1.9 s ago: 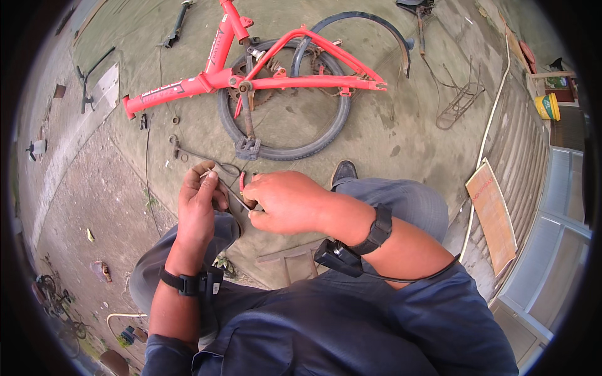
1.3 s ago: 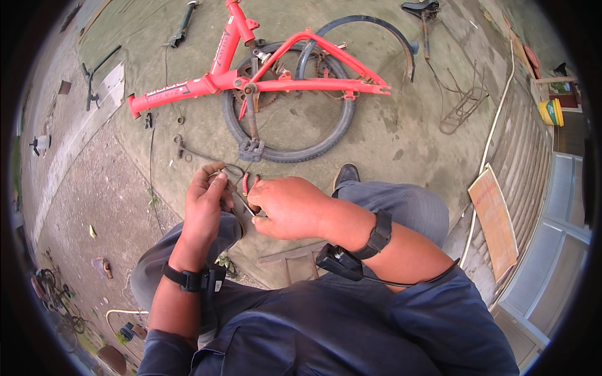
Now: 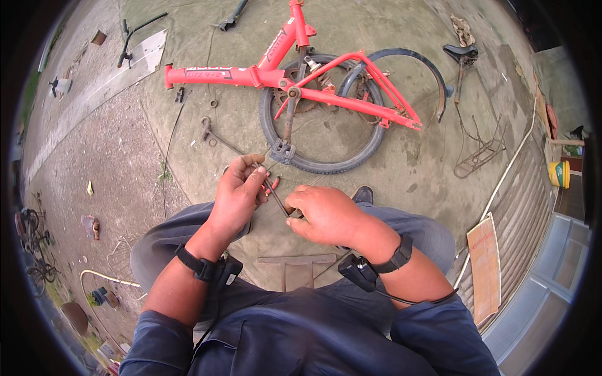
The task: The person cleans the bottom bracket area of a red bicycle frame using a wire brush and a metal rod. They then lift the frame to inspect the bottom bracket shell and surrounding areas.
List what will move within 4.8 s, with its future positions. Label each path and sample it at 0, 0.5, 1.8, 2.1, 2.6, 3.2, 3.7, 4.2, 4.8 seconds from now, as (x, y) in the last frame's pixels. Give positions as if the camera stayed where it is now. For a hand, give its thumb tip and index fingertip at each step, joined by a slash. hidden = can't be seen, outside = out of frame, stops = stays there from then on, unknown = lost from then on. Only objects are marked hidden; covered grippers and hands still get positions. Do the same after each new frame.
left hand: (262, 168)/(263, 159) (264, 169)/(264, 160) (263, 169)/(264, 161) (263, 169)/(264, 162) (263, 170)/(265, 163) (261, 166)/(261, 160) (259, 162)/(264, 167) (264, 162)/(269, 170) (269, 168)/(271, 172)
right hand: (291, 224)/(294, 213) (291, 224)/(294, 214) (291, 225)/(292, 214) (291, 226)/(292, 213) (291, 226)/(292, 213) (296, 207)/(292, 193) (300, 207)/(296, 194) (297, 210)/(300, 199) (295, 215)/(298, 205)

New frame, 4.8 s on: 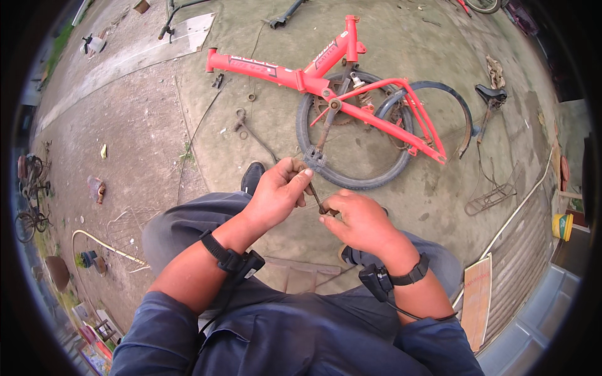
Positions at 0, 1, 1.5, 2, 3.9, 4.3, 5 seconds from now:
L-shaped metal hex key: (316, 197) (315, 202) (316, 201) (316, 202) (313, 205) (321, 201) (327, 205)

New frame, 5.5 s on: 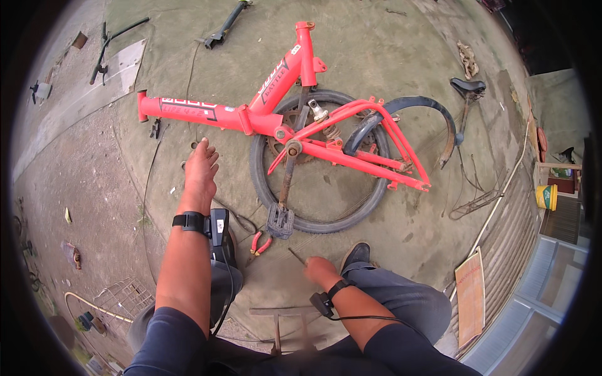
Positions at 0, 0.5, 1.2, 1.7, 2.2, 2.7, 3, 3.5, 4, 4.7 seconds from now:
red folding bicycle frame: (268, 123) (269, 127) (271, 133) (284, 141) (332, 188) (464, 306) (492, 297) (548, 302) (470, 309) (463, 294)
left hand: (204, 139)/(208, 144) (197, 116)/(204, 121) (186, 117)/(190, 119) (168, 131)/(173, 121) (154, 157)/(154, 122) unknown
right hand: (308, 270)/(308, 267) (305, 248)/(307, 248) (301, 232)/(301, 229) (337, 231)/(331, 231) (434, 238)/(405, 225) (480, 262)/(463, 236) unknown

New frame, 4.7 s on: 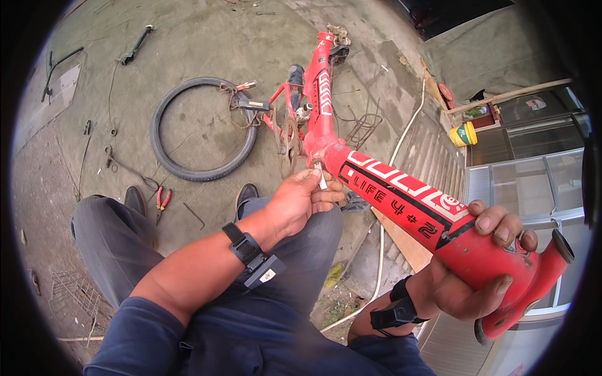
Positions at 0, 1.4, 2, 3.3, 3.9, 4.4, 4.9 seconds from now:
red folding bicycle frame: (322, 146) (314, 142) (304, 141) stops
left hand: (318, 169)/(330, 178) (296, 179)/(294, 178) (304, 196)/(309, 172) (314, 182)/(306, 178) (298, 170)/(299, 170) (302, 180)/(296, 173) (291, 159)/(294, 168)
right hand: (500, 292)/(530, 228) (524, 202)/(527, 151) (525, 201)/(528, 154) (528, 205)/(532, 161) (527, 211)/(532, 162) stops

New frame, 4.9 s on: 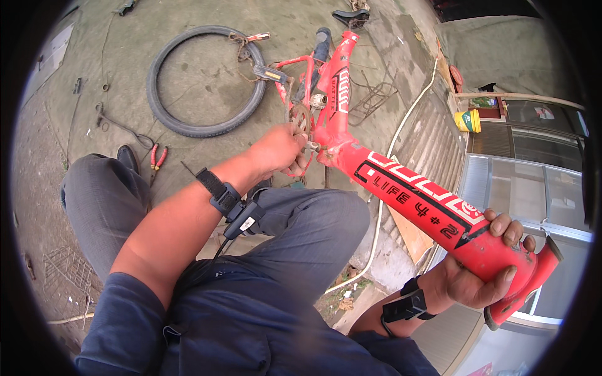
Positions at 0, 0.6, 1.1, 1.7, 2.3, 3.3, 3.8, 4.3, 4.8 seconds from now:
red folding bicycle frame: (333, 135) (334, 136) (335, 136) (337, 135) (338, 134) (349, 159) (406, 308) (339, 322) (213, 120)
left hand: (306, 137)/(306, 145) (314, 139)/(308, 139) (312, 157)/(312, 144) (319, 138)/(311, 138) (313, 138)/(313, 135) (293, 134)/(278, 121) unknown
right hand: (505, 280)/(528, 237) (504, 283)/(529, 240) (504, 283)/(527, 241) (503, 284)/(528, 239) (502, 289)/(526, 244) (495, 292)/(528, 244) (502, 265)/(534, 252) (316, 191)/(359, 91) (284, 150)/(290, 144)

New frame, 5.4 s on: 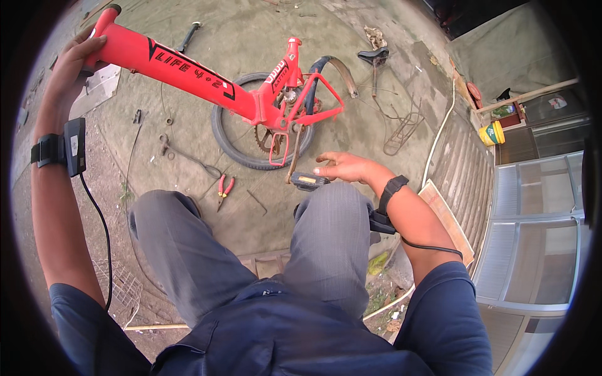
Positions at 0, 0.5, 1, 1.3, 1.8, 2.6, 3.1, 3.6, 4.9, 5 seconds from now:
red folding bicycle frame: (267, 111) (247, 127) (243, 126) (246, 133) (244, 132) (256, 158) (253, 160) (254, 161) (244, 136) (244, 136)
left hand: (101, 39)/(110, 26) (104, 138)/(103, 130) (107, 156)/(103, 155) (114, 168)/(109, 165) (120, 197)/(114, 180) (94, 204)/(99, 175) (136, 158)/(132, 173) (128, 204)/(119, 203) (137, 246)/(141, 253) (138, 247)/(143, 255)
right hand: (315, 172)/(320, 159) (327, 130)/(337, 95) (306, 106)/(313, 94) (310, 111)/(318, 101) (314, 118)/(320, 106) (327, 140)/(328, 132) (327, 140)/(326, 136) (326, 141)/(326, 135) (327, 133)/(326, 127) (327, 132)/(326, 126)

